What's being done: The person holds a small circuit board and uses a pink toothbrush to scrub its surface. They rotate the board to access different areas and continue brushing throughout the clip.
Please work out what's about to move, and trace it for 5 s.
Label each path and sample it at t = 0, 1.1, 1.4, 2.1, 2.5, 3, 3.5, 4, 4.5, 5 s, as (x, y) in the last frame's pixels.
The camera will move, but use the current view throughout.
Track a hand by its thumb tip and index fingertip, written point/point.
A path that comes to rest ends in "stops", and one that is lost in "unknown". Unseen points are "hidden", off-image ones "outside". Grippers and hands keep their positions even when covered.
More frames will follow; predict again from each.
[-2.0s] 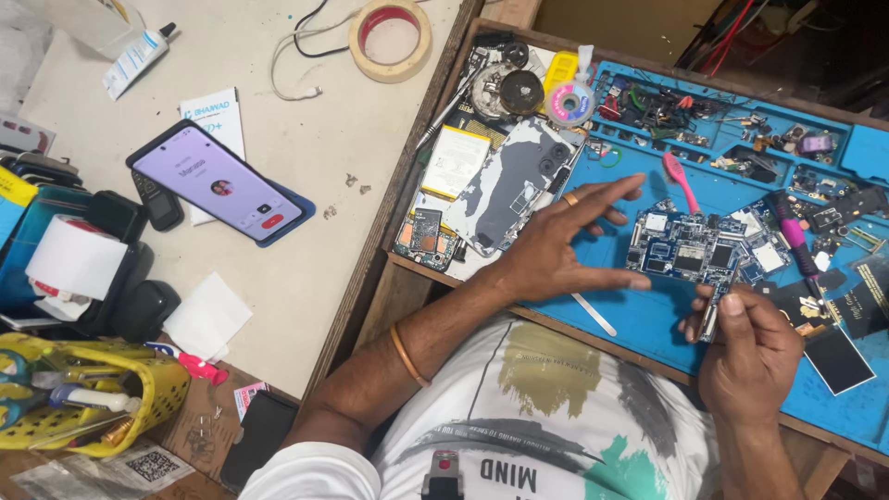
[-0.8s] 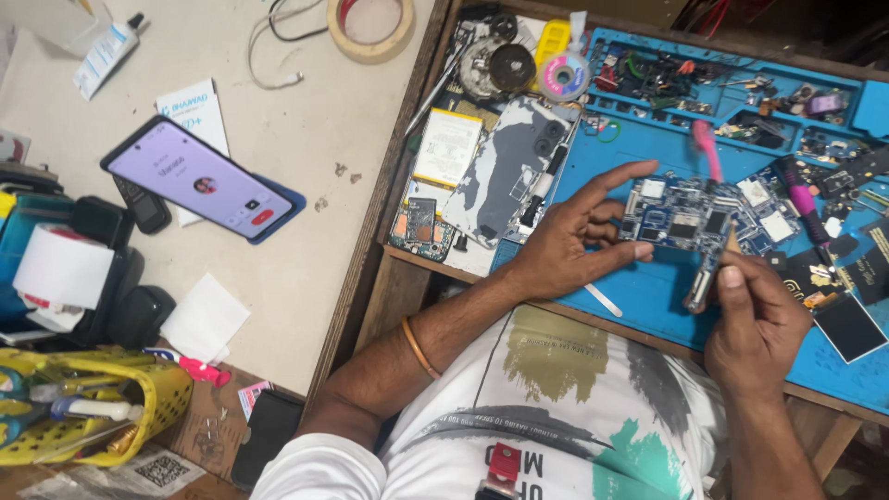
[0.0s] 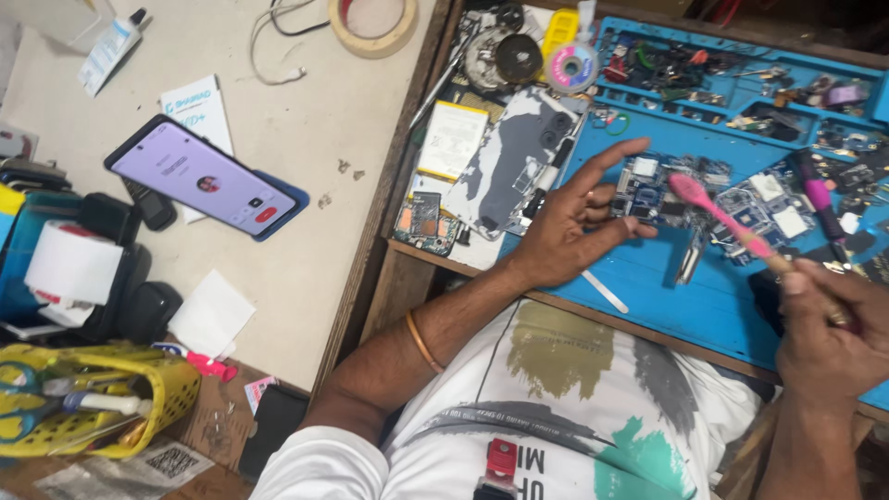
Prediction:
small blue circuit board: (670, 192) (666, 167) (660, 166) (660, 174) (652, 177) (654, 169) (663, 165) (663, 171) (696, 249) (699, 258)
pink toothbrush: (750, 240) (735, 236) (740, 235) (754, 209) (772, 204) (726, 224) (755, 216) (818, 193) (854, 199) (784, 222)
left hand: (629, 223)/(637, 139) (628, 219)/(619, 135) (635, 227)/(610, 155) (639, 230)/(622, 154) (626, 215)/(617, 135) (627, 208)/(614, 132) (631, 210)/(617, 132) (627, 208)/(622, 131) (648, 267)/(686, 190) (658, 274)/(697, 202)
right hand: (790, 279)/(800, 273) (773, 269)/(775, 262) (762, 268)/(769, 256) (778, 278)/(775, 264) (774, 284)/(776, 263) (739, 274)/(751, 250) (772, 275)/(788, 253) (808, 278)/(821, 248) (770, 272)/(793, 253) (751, 283)/(767, 265)

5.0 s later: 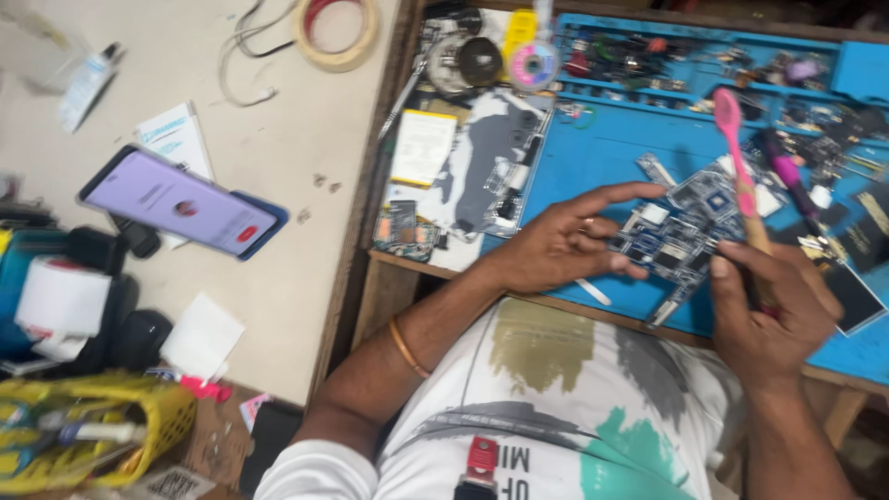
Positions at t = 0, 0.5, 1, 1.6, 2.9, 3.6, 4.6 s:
small blue circuit board: (667, 243) (656, 244) (656, 248) (649, 206) (654, 217) (631, 213) (630, 208)
pink toothbrush: (746, 199) (725, 193) (729, 195) (661, 172) (644, 178) (627, 178) (625, 173)
left hand: (626, 264)/(657, 189) (603, 226)/(639, 193) (614, 229)/(644, 197) (588, 205)/(606, 166) (592, 211)/(613, 195) (277, 150)/(134, 126) (387, 213)/(302, 171)
right hand: (721, 263)/(734, 244) (710, 259)/(720, 258) (711, 249)/(723, 243) (682, 259)/(688, 253) (675, 258)/(675, 264) (660, 255)/(658, 258) (660, 253)/(660, 254)

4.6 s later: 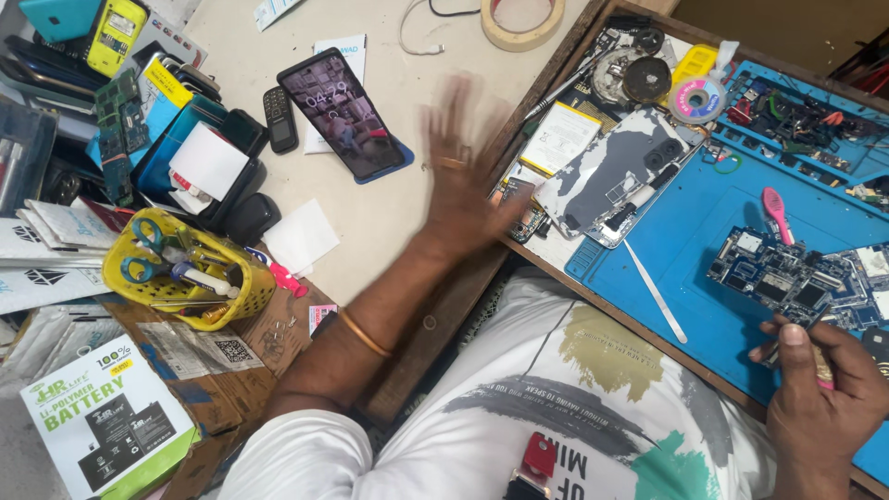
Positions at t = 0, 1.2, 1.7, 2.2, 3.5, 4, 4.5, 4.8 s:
small blue circuit board: (775, 275) (749, 288) (734, 303) (798, 278) (787, 277) (785, 276) (775, 259) (766, 259)
pink toothbrush: (786, 239) (776, 267) (763, 285) (796, 229) (809, 237) (820, 247) (827, 300) (837, 296)
left hand: (536, 184)/(497, 113) outside unknown
right hand: (790, 331)/(787, 332) (761, 340)/(756, 336) (752, 332)/(743, 335) (822, 336)/(798, 324) (803, 345)/(812, 341) (816, 342)/(816, 322) (779, 340)/(800, 328) (776, 338)/(803, 332)

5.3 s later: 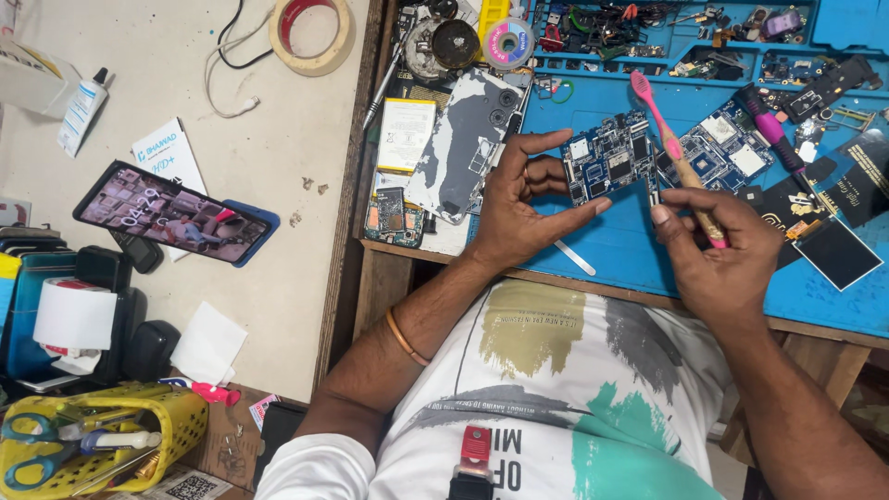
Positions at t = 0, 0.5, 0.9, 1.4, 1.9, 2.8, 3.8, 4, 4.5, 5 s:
pink toothbrush: (678, 160) (681, 149) (693, 147) (690, 151) (689, 154) (700, 150) (721, 141) (722, 143) (705, 149) (711, 152)
left hand: (597, 208)/(566, 135) (603, 215)/(567, 146) (590, 195)/(556, 124) (592, 198)/(562, 127) (596, 201)/(572, 126) (564, 159)/(572, 118) (572, 169)/(562, 137) (589, 196)/(572, 120) (605, 210)/(590, 129) (611, 218)/(600, 133)
right hand: (660, 210)/(668, 195) (665, 208)/(671, 200) (688, 199)/(687, 189) (664, 210)/(681, 188) (667, 209)/(682, 191) (677, 207)/(691, 194) (688, 202)/(705, 178) (692, 200)/(703, 182) (682, 202)/(693, 186) (692, 202)/(701, 191)

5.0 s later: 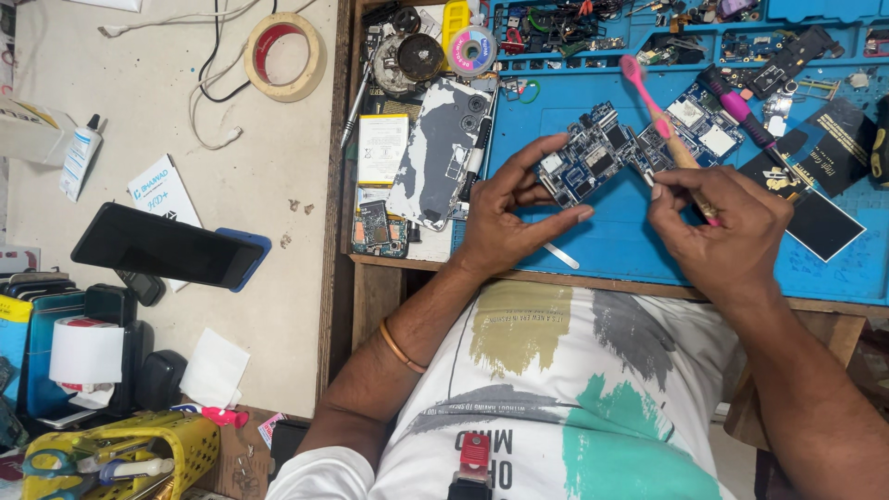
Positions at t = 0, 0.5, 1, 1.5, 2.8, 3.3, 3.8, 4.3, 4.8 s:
small blue circuit board: (583, 156) (606, 192) (607, 200) (606, 179) (608, 170) (607, 171) (574, 134) (582, 142) (582, 134)
pink toothbrush: (670, 139) (699, 113) (665, 136) (654, 154) (659, 144) (659, 145) (662, 149) stops
left hand: (581, 214)/(558, 134) (580, 233)/(584, 150) (585, 242)/(596, 160) (579, 227)/(577, 136) (545, 172)/(569, 136) (551, 179)/(569, 138) (523, 158)/(529, 118) (527, 165)/(537, 124) (525, 159)/(534, 117)
right hand: (659, 189)/(666, 177) (680, 184)/(691, 162) (651, 193)/(659, 181) (652, 204)/(665, 176) (654, 193)/(668, 170) (651, 193)/(665, 171) (655, 187)/(664, 166) stops

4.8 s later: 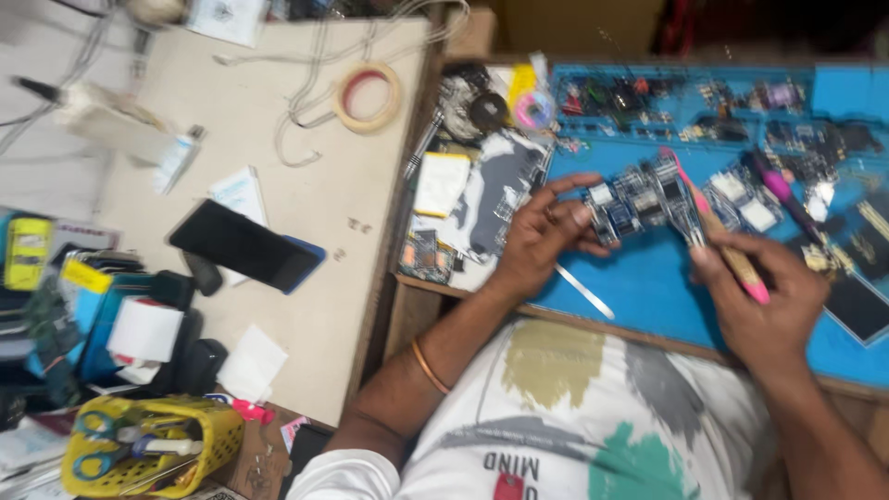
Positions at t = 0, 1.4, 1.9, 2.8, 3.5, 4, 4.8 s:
small blue circuit board: (635, 199) (626, 209) (625, 207) (629, 208) (626, 206) (626, 207) (659, 186)
pink toothbrush: (713, 225) (689, 226) (688, 225) (695, 233) (696, 215) (696, 215) (692, 225)
left hand: (580, 213)/(592, 178) (582, 220)/(589, 187) (580, 215)/(588, 183) (584, 222)/(588, 184) (589, 230)/(588, 189) (591, 231)/(587, 190) (593, 219)/(599, 195)
right hand: (700, 252)/(711, 241) (674, 262)/(689, 239) (673, 260)/(687, 238) (678, 257)/(692, 237) (679, 247)/(689, 227) (682, 246)/(686, 228) (664, 261)/(679, 237)

